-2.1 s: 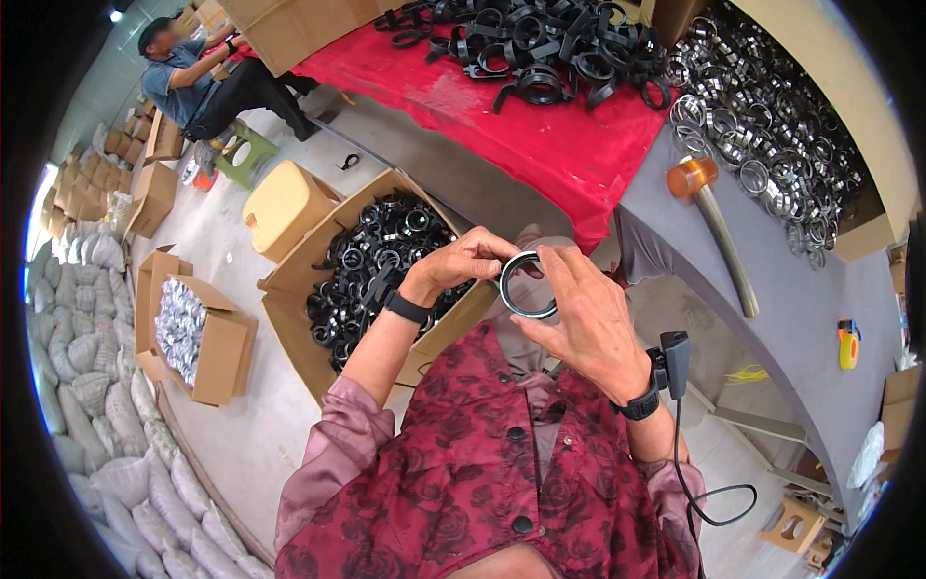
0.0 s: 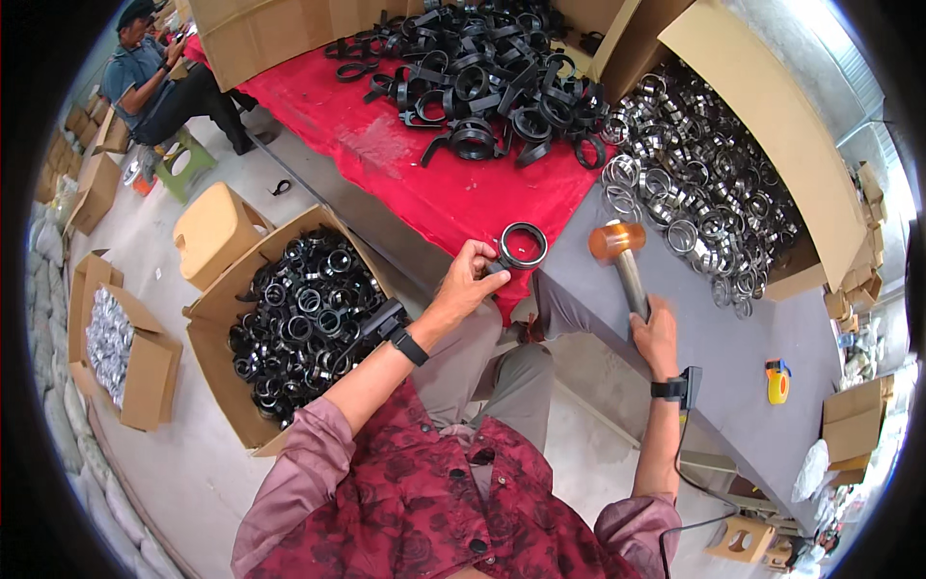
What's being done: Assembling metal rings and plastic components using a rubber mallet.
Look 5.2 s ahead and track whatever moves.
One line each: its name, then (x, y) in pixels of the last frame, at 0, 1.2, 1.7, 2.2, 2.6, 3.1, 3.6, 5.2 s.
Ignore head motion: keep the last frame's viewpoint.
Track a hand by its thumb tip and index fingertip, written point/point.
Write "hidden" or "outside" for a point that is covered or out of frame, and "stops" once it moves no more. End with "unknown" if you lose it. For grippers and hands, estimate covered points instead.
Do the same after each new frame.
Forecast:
orange rubber mallet: (627, 263) (574, 223) (626, 274) (597, 244) (553, 205) (617, 262) (618, 264) (639, 261)
black plastic clamp with metal insert: (521, 246) (524, 240) (519, 239) (520, 238) (518, 240) (286, 325) hidden hidden
left hand: (504, 274)/(493, 255) (503, 272)/(496, 264) (501, 273)/(495, 266) (504, 273)/(499, 267) (501, 276)/(498, 270) (300, 334)/(288, 332) (461, 235)/(459, 209) (507, 339)/(504, 326)
right hand: (638, 317)/(650, 288) (599, 316)/(609, 245) (583, 365)/(626, 312) (579, 342)/(615, 292) (579, 309)/(589, 241) (616, 323)/(635, 278) (610, 328)/(632, 284) (564, 298)/(559, 277)

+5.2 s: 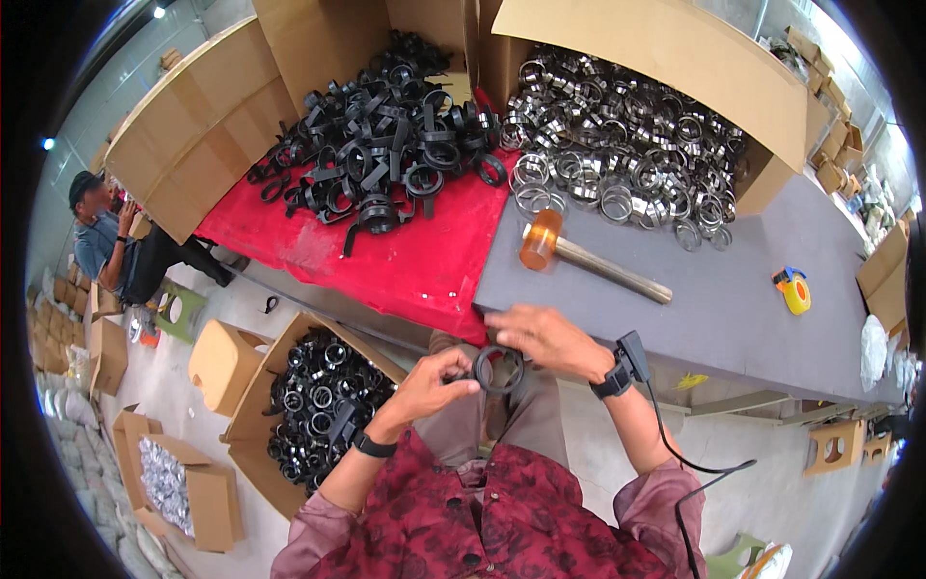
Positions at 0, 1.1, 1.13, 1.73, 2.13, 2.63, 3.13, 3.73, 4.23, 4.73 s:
black plastic ring clamp: (495, 371) (429, 290) (431, 290) (419, 287) (408, 304) (423, 325) (413, 337) (425, 359) (441, 397) (430, 407)
shiny metal ring: hidden (475, 309) (475, 310) (466, 309) (455, 337) (466, 350) (465, 366) (460, 398) (442, 402) (434, 407)
shiny metal ring: hidden (480, 305) (481, 306) (474, 306) (615, 217) (593, 233) stops
left hand: (473, 384)/(467, 372) (459, 318)/(444, 296) (462, 319)/(446, 295) (465, 323)/(432, 288) (433, 346)/(422, 317) (455, 356)/(436, 332) (437, 373)/(426, 341) (436, 405)/(434, 366) (429, 424)/(419, 391) (418, 414)/(412, 391)
right hand: (505, 329)/(497, 311) (495, 330)/(495, 322) (494, 334)/(492, 326) (481, 328)/(484, 323) (607, 244)/(612, 233) (476, 380)/(469, 362) (478, 366)/(475, 344) (458, 430)/(464, 370) (442, 432)/(446, 371) (430, 434)/(441, 378)

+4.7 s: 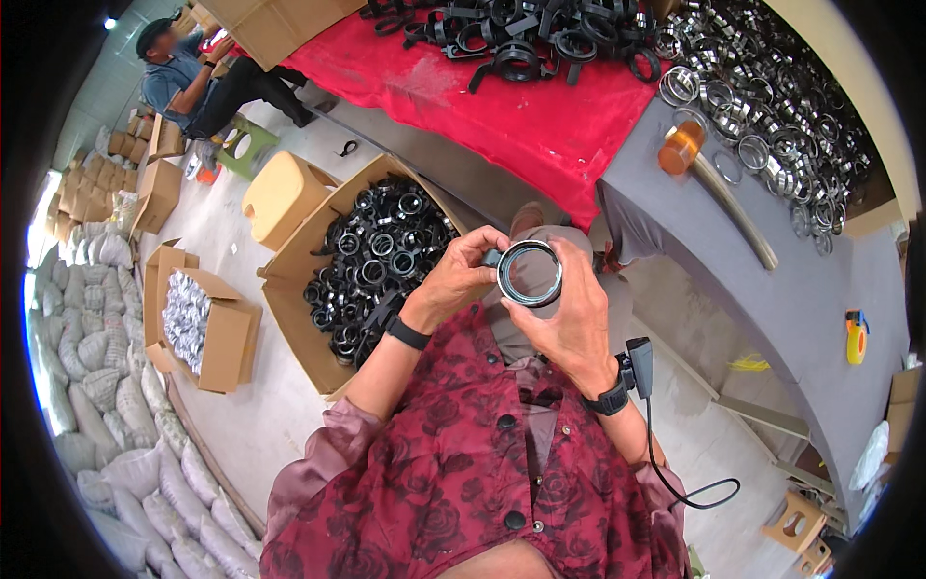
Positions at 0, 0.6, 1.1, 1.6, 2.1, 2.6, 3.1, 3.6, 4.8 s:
black plastic ring clamp: (525, 271) (520, 272) (525, 268) (535, 271) (537, 273) (537, 271) (536, 269) (539, 273) (577, 177)
shiny metal ring: (530, 272) (524, 274) (530, 269) (539, 271) (542, 273) (540, 272) (539, 270) (542, 274) (580, 174)
left hand: (507, 276)/(507, 249) (501, 281)/(502, 250) (499, 271)/(499, 244) (504, 273)/(507, 253) (507, 272)/(504, 254) (509, 271)/(504, 255) (510, 268)/(504, 255) (513, 273)/(508, 259) (555, 205)/(551, 188)
right hand: (516, 302)/(555, 240) (513, 299)/(554, 241) (513, 296)/(560, 238) (517, 298)/(562, 242) (517, 299)/(567, 243) (518, 297)/(566, 246) (517, 298)/(565, 244) (568, 261)/(559, 249) (708, 212)/(732, 192)

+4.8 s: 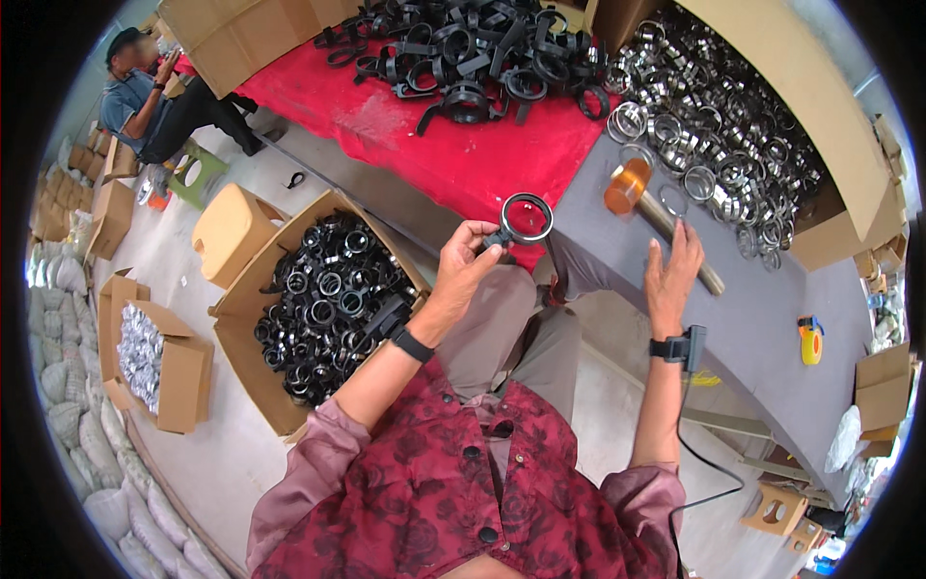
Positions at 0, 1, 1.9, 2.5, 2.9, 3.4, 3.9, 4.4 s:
orange rubber mallet: (653, 213) (605, 221) (610, 155) (650, 156) (601, 192) (659, 224) stops
black plastic ring clamp: (524, 220) (530, 204) (532, 205) (532, 203) (509, 205) hidden hidden hidden
shiny metal ring: (527, 217) (533, 201) (533, 202) (532, 200) (510, 202) hidden hidden hidden
shiny metal ring: (673, 200) (673, 200) (673, 200) (673, 200) (673, 200) (683, 213) (675, 210) (546, 277)
left hand: (502, 249)/(498, 231) (522, 240)/(513, 240) (525, 245)/(517, 247) (528, 242)/(520, 245) (502, 243)/(499, 245) (395, 320)/(387, 304) (466, 299)/(468, 289) (532, 290)/(534, 255)
right hand: (654, 244)/(678, 223) (615, 309)/(627, 242) (628, 249)/(635, 169) (620, 262)/(657, 193) (608, 275)/(622, 207) (679, 229)/(684, 210) (669, 243)/(671, 238) (552, 322)/(551, 291)

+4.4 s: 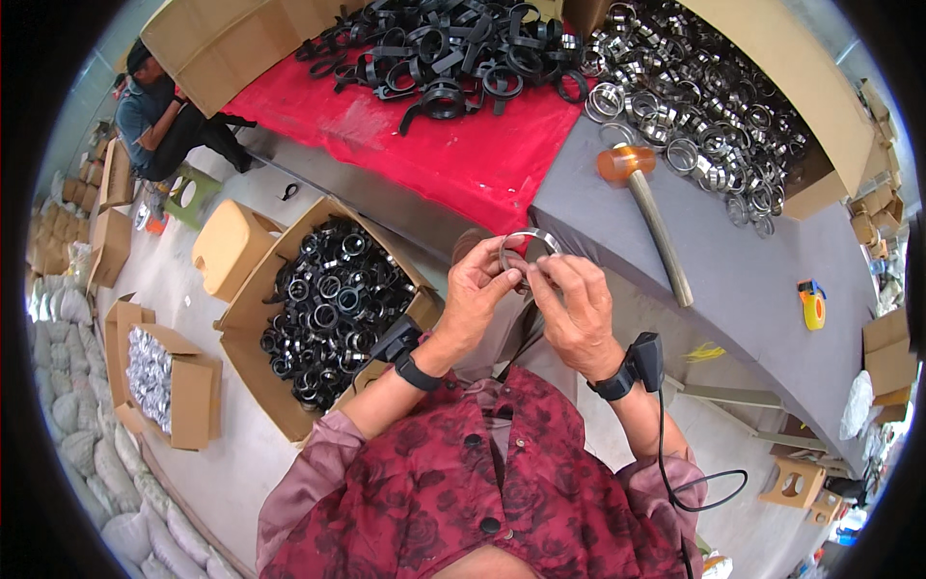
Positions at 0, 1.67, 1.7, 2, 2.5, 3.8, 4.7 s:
shiny metal ring: (530, 255) (522, 289) (522, 288) (517, 285) (506, 303) (581, 217) (583, 213)
black plastic ring clamp: (443, 100) (443, 100) (443, 100) (443, 100) (443, 100) (443, 100) (409, 104)
left hand: (520, 271)/(519, 238) (507, 305)/(511, 288) (506, 307)/(510, 293) (494, 291)/(496, 288) (480, 279)/(496, 289) (428, 170)/(422, 161) (419, 108)/(411, 103)
right hand: (543, 300)/(537, 269) (508, 316)/(545, 259) (507, 317)/(543, 261) (500, 314)/(538, 269) (510, 337)/(519, 275) (569, 249)/(597, 208) (568, 240)/(597, 204)

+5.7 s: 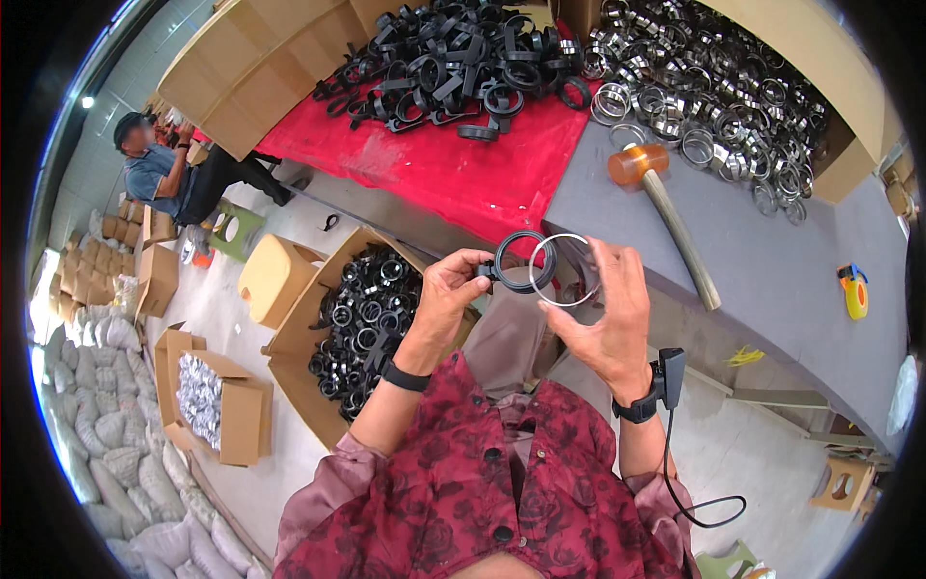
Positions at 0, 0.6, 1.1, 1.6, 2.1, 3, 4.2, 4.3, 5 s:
shiny metal ring: (564, 269) (506, 300) (500, 299) (502, 297) (501, 296) (509, 298) (511, 291) (508, 290) (516, 315)
black plastic ring clamp: (521, 262) (497, 301) (491, 299) (492, 297) (491, 296) (499, 299) (503, 292) (500, 293) (508, 325)
left hand: (491, 282)/(490, 257) (474, 306)/(482, 282) (471, 307)/(475, 285) (470, 306)/(476, 281) (476, 302)/(478, 282) (479, 302)/(482, 292) (487, 307)/(489, 290) (485, 307)/(491, 295) (502, 344)/(496, 317)
right hand: (555, 305)/(592, 241) (513, 335)/(522, 266) (507, 331)/(516, 268) (506, 331)/(518, 268) (505, 328)/(518, 263) (525, 290)/(525, 266) (518, 302)/(529, 258) (515, 304)/(525, 259) (537, 311)/(535, 294)

